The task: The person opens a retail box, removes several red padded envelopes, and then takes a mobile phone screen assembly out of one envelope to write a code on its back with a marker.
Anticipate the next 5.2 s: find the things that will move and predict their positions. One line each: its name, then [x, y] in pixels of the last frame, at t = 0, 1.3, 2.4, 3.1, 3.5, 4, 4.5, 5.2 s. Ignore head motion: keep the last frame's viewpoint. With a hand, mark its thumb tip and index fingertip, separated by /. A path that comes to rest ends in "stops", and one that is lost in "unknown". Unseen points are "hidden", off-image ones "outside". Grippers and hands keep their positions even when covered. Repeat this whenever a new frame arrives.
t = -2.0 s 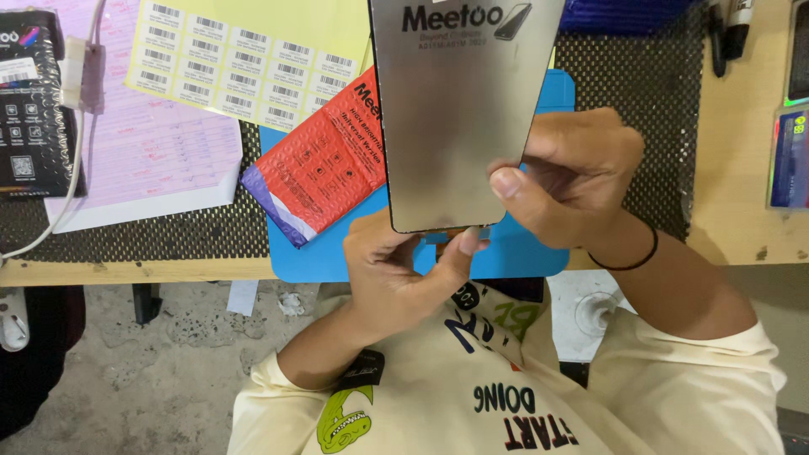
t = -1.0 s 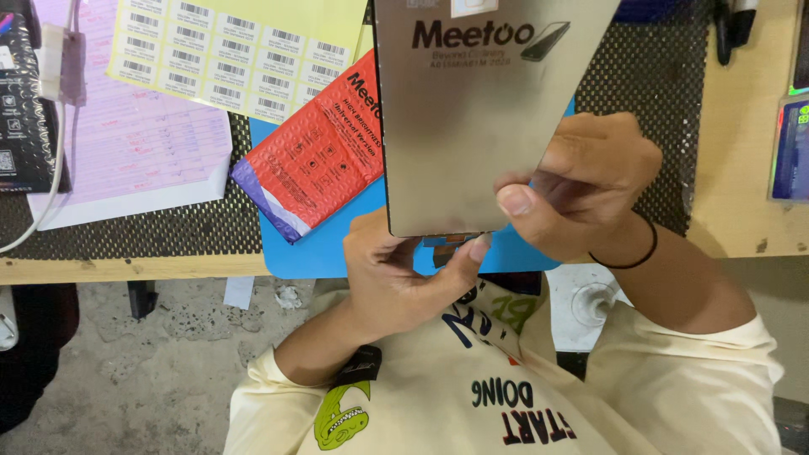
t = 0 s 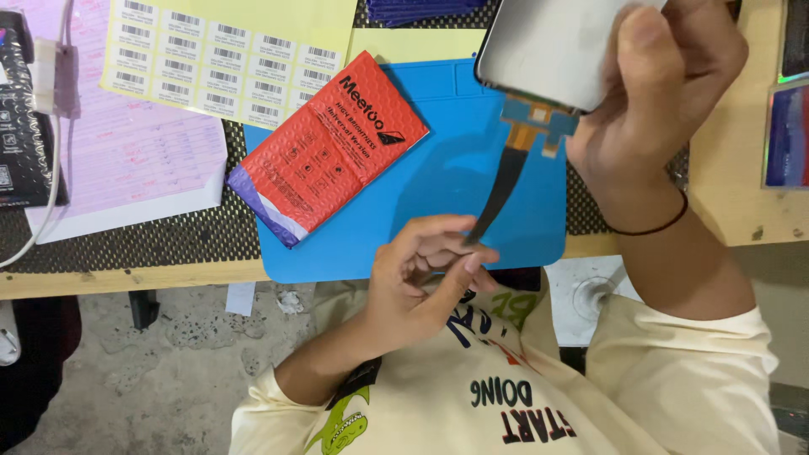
phone screen assembly: [562, 32] [485, 72] [389, 104] [396, 110] [381, 134] [381, 171] [374, 171] [282, 192]
left hand: [474, 268]/[472, 227] [475, 322]/[479, 303] [462, 290]/[463, 283] [446, 234]/[446, 246] [437, 240]/[443, 243] [416, 223]/[411, 230] [414, 208]/[425, 218] [164, 263]/[160, 249]
right hand: [637, 28]/[641, 91] [543, 71]/[540, 97] [461, 190]/[451, 185] [471, 197]/[464, 193] [449, 184]/[434, 183] [430, 181]/[424, 207] [430, 180]/[419, 209] [404, 182]/[401, 130]

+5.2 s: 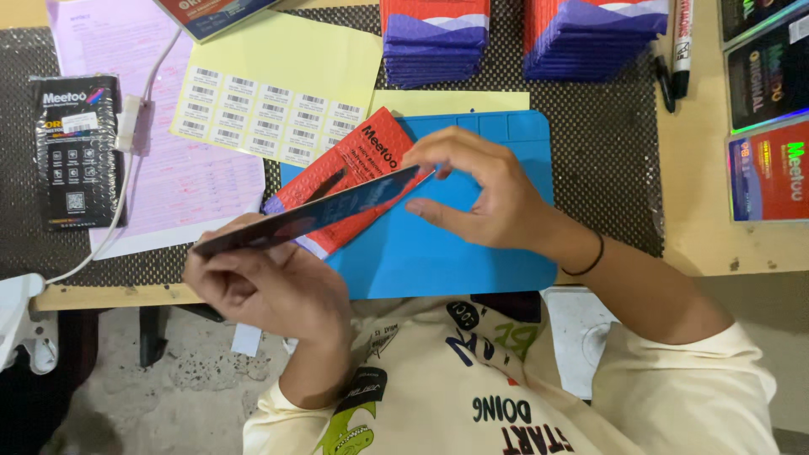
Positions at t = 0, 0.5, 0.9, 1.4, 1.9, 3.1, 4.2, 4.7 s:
phone screen assembly: [316, 212] [394, 148] [453, 177] [396, 140] [415, 157] [468, 228] [454, 192] [449, 179]
clear printed protective film: [322, 212] [394, 148] [438, 204] [464, 260] [473, 263] [472, 192] [471, 208] [450, 181]
left hand: [222, 263]/[219, 253] [356, 226]/[324, 194] [441, 255]/[433, 220] [409, 248]/[353, 184] [412, 256]/[371, 199] [394, 221]/[413, 243] [384, 231]/[411, 220] [382, 239]/[407, 207]
right hand: [412, 208]/[410, 168] [477, 111]/[477, 110] [439, 236]/[447, 238] [557, 280]/[561, 265] [567, 253]/[569, 241] [552, 137]/[550, 154] [565, 186]/[566, 201] [455, 277]/[436, 250]

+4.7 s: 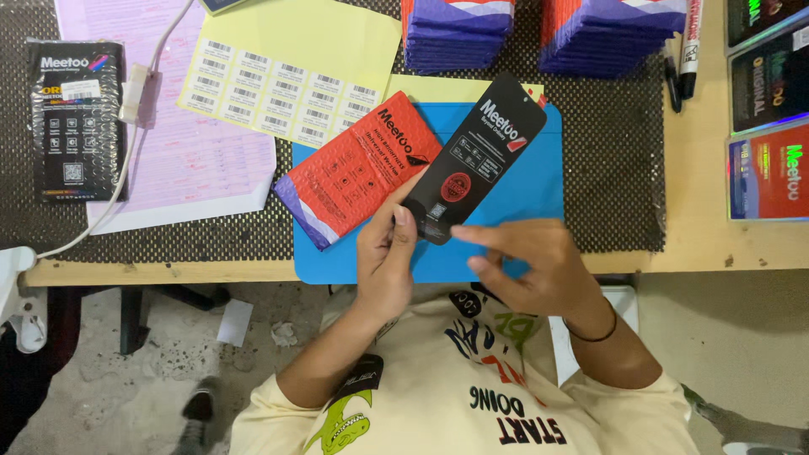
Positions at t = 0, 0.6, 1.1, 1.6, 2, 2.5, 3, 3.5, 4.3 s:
phone screen assembly: [473, 159] [485, 186] [514, 240] [486, 161] [466, 169] [340, 183] [298, 181] stops
red padded envelope: [358, 169] [358, 169] [358, 169] [358, 169] [385, 173] [371, 201] stops
clear printed protective film: [473, 162] [485, 186] [514, 240] hidden hidden hidden hidden hidden hidden
left hand: [402, 217]/[427, 186] [404, 235]/[430, 207] [441, 236]/[482, 238] [378, 211]/[414, 190] [380, 194]/[362, 175] [325, 194]/[344, 173] [283, 196]/[290, 176] [276, 201]/[279, 172] [278, 200]/[281, 173]
right hand: [475, 257]/[457, 229] [604, 160]/[593, 176] [583, 235]/[557, 217] [503, 128]/[514, 129] [483, 121]/[492, 92] [394, 111]/[382, 105] [351, 106]/[360, 95] [353, 104]/[355, 95] [355, 124]/[360, 104]

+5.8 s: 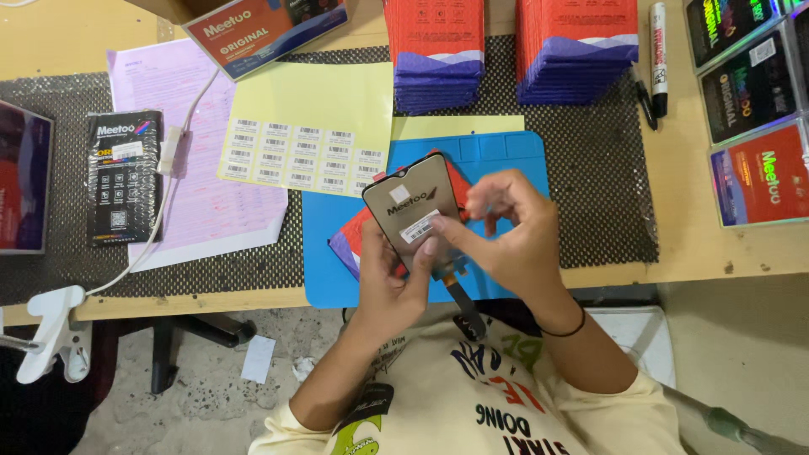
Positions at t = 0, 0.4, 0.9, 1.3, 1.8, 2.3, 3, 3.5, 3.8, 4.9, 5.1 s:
phone screen assembly: [417, 217] [425, 229] [417, 230] [427, 245] [418, 233] [415, 232] [410, 233] [412, 236] stops
black and clear pen: [640, 88] [640, 88] [640, 88] [641, 80] [675, 126] [542, 291] [501, 283] [504, 286] [507, 288] [507, 294] [508, 296]
white barcode sticker: [420, 227] [429, 234] [416, 240] [428, 253] [419, 239] [423, 245] [421, 248] stops
left hand: [434, 247]/[415, 214] [412, 241]/[416, 211] [437, 248]/[402, 212] [451, 265]/[413, 216] [423, 251]/[411, 224] [435, 261]/[410, 227] [440, 259]/[417, 238] stops
right hand: [440, 223]/[464, 210] [441, 249]/[458, 223] [643, 139]/[654, 117] [643, 127]/[657, 124] [666, 193]/[670, 183] [458, 265]/[482, 278] [444, 239]/[462, 267] [446, 241]/[464, 272] [453, 240]/[469, 273] stops

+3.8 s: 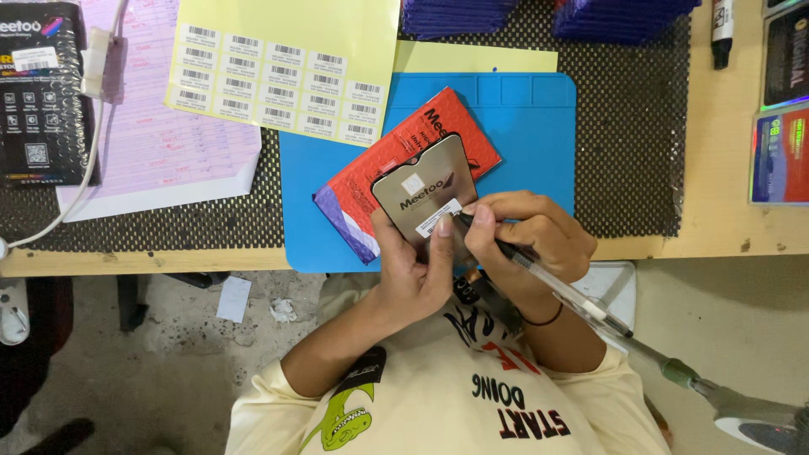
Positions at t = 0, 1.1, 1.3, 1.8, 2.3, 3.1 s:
phone screen assembly: [429, 200] [428, 204] [429, 203] [443, 205] [552, 173] [636, 90]
red padded envelope: [373, 181] [373, 181] [373, 181] [373, 181] [418, 177] [454, 195]
black and clear pen: [546, 276] [545, 284] [546, 286] [564, 119] [619, 83] hidden
white barcode sticker: [439, 217] [438, 221] [437, 220] [447, 210] [546, 182] [634, 94]
left hand: [454, 233]/[428, 204] [453, 236]/[429, 212] [454, 235]/[433, 210] [424, 209]/[438, 173] [443, 222]/[422, 132] [469, 219]/[440, 157]
right hand: [479, 210]/[493, 250] [480, 216]/[492, 251] [480, 217]/[493, 252] [547, 145]/[598, 115] [618, 168]/[646, 124] [731, 119]/[801, 62]

